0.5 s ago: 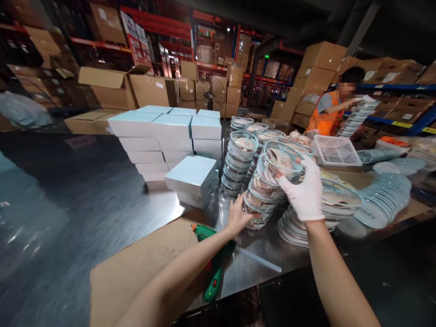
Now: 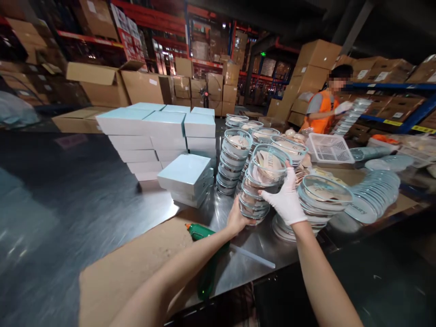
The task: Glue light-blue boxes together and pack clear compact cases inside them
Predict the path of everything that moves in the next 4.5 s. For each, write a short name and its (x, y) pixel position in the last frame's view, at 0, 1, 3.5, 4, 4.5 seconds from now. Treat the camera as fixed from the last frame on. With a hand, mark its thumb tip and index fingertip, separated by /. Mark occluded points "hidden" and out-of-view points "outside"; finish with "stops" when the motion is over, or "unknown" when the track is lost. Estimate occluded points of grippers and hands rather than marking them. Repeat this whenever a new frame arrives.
stack of clear compact cases: (262, 184) (203, 173) outside stops
stack of clear compact cases: (232, 163) (232, 163) (257, 159) outside outside
right hand: (260, 189)/(286, 161) (197, 209)/(218, 165) (258, 156)/(268, 145) unknown

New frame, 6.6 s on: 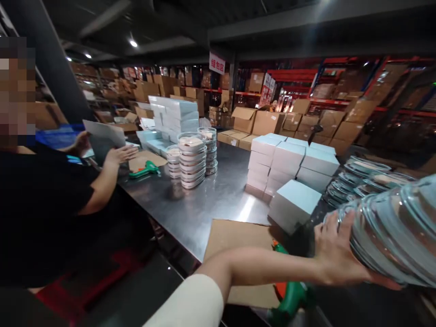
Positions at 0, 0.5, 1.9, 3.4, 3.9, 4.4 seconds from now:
stack of clear compact cases: (395, 234) (232, 171) (217, 159) stops
stack of clear compact cases: (390, 226) (390, 226) (390, 226) (405, 261) (379, 242) (224, 155)
left hand: (397, 284)/(346, 207) (223, 207)/(210, 176) (306, 210)/(290, 178) (397, 322)/(352, 244) (402, 295)/(347, 223) (231, 203)/(211, 173)

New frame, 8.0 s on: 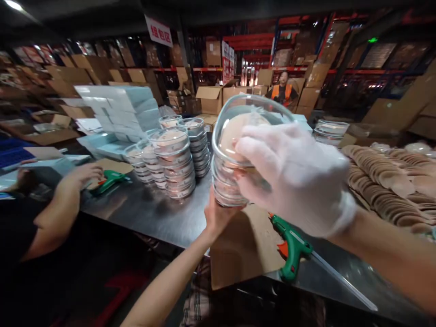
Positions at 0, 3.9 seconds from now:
stack of clear compact cases: (330, 133) (373, 198)
left hand: (238, 203)/(214, 183) (366, 232)/(332, 193)
right hand: (235, 158)/(224, 145) (430, 287)/outside

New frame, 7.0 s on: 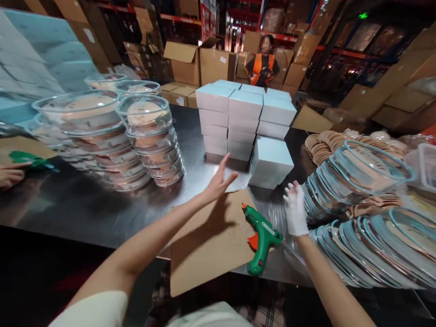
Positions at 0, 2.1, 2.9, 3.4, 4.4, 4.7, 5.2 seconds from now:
left hand: (236, 175)/(229, 159) (172, 251)/(158, 226) (143, 224)/(139, 211) (146, 212)/(139, 199) (164, 324)/(170, 319) outside outside

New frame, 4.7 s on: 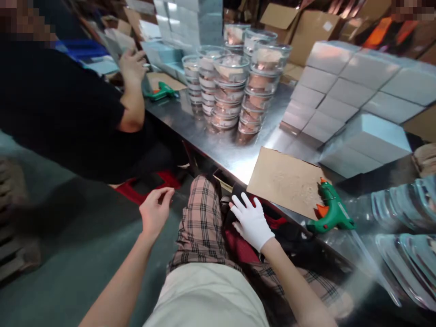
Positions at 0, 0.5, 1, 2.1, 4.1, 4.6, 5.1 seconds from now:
left hand: (174, 188)/(174, 189) (210, 201)/(211, 206) (214, 186)/(214, 191) (248, 227)/(252, 224) (160, 174)/(158, 179) (205, 185)/(202, 192) (153, 119)/(151, 128)
right hand: (235, 220)/(229, 204) (209, 207)/(202, 186) (215, 217)/(221, 183) (235, 221)/(234, 203) (211, 228)/(200, 215) (209, 229)/(198, 221) (196, 146)/(195, 144)

